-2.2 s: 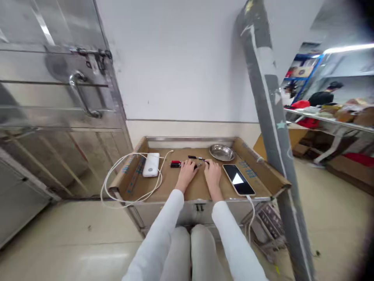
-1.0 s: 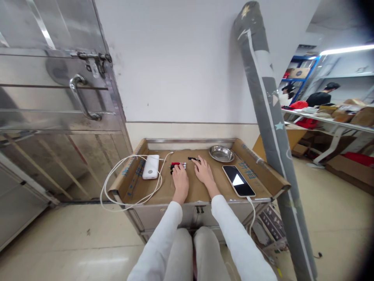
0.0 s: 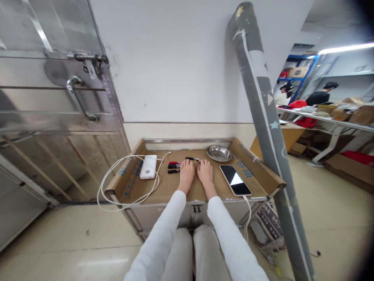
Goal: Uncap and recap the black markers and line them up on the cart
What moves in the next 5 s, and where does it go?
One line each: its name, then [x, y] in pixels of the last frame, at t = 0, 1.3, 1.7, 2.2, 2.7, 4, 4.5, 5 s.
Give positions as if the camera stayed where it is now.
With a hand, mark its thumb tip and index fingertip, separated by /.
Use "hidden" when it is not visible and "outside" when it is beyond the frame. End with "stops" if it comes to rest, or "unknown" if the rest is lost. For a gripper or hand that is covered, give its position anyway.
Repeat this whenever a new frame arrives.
black marker: [193, 158] [193, 158] [193, 158] [193, 159] [197, 166] [175, 172] stops
black marker: [196, 162] [193, 167] [192, 165] [201, 163] [199, 168] [174, 171] stops
left hand: [193, 166]/[192, 164] [189, 167]/[190, 167] [191, 166]/[192, 166] [194, 165]/[196, 159] [196, 169]/[196, 168] [182, 174]/[181, 169] [193, 174]/[196, 174] [193, 175]/[195, 175]

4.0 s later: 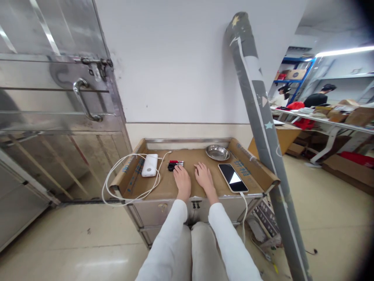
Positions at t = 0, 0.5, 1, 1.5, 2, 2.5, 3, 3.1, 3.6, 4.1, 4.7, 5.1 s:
black marker: [175, 169] [175, 169] [175, 169] [175, 169] [175, 169] [175, 169] [176, 169] [176, 168] [187, 170] [189, 171] [192, 163] [192, 162]
left hand: [182, 171]/[180, 167] [193, 172]/[195, 172] [192, 172]/[194, 173] [192, 172]/[194, 173] [191, 172]/[193, 172] [187, 170]/[189, 171] [172, 170]/[173, 168] [172, 170]/[172, 168] [184, 173]/[184, 170] [187, 173]/[187, 171] [190, 164]/[191, 160] [186, 162]/[188, 159]

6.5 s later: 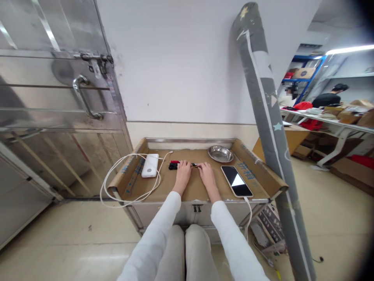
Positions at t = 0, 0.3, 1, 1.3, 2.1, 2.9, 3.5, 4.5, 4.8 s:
black marker: [174, 168] [174, 168] [175, 169] [176, 168] [190, 168] [192, 165] stops
left hand: [191, 167]/[190, 167] [189, 166]/[188, 166] [178, 170]/[178, 167] [179, 169]/[179, 166] [192, 169]/[191, 167] [187, 164]/[187, 161] [190, 168]/[191, 166] stops

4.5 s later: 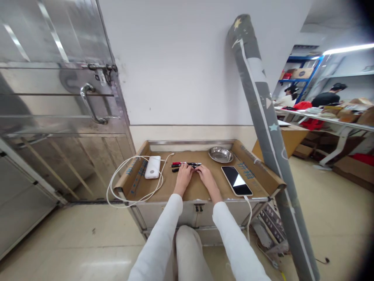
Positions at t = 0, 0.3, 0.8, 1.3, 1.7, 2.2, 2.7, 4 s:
black marker: [176, 170] [176, 170] [176, 170] [178, 169] [180, 168] [193, 169] stops
left hand: [192, 170]/[192, 170] [190, 168]/[190, 168] [189, 169]/[191, 170] [181, 171]/[180, 167] [184, 172]/[182, 169] [193, 172]/[194, 169] [192, 168]/[193, 163] [188, 171]/[191, 167]
right hand: [198, 170]/[194, 170] [201, 168]/[197, 168] [203, 166]/[200, 171] [201, 167]/[198, 171] [198, 170]/[195, 169] [199, 171]/[194, 161] [198, 170]/[194, 166] [195, 171]/[193, 169]

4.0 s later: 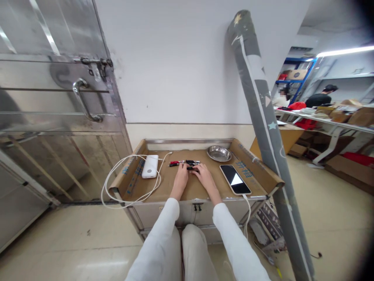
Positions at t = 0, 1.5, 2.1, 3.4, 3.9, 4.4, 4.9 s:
black marker: [176, 165] [177, 164] [178, 165] [191, 165] [192, 165] [193, 166] [194, 168]
left hand: [186, 170]/[190, 167] [178, 169]/[179, 164] [177, 168]/[175, 166] [190, 165]/[188, 160] [187, 164]/[187, 162] [191, 168]/[191, 167] [188, 172]/[194, 170]
right hand: [194, 170]/[192, 169] [200, 171]/[194, 170] [201, 170]/[195, 165] [198, 170]/[192, 164] [200, 167]/[197, 166] [202, 167]/[201, 167] [198, 169]/[195, 169]

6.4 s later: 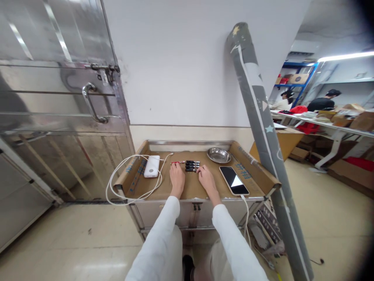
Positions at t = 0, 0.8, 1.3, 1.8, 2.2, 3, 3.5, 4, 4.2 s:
red marker: [178, 163] [192, 166] [191, 165] stops
left hand: [178, 169]/[181, 165] [188, 169]/[190, 167] [188, 166]/[187, 160] [180, 164]/[181, 161] stops
right hand: [201, 172]/[197, 173] [199, 169]/[196, 159] [197, 170]/[192, 163] [196, 169]/[194, 165] [197, 169]/[194, 168] stops

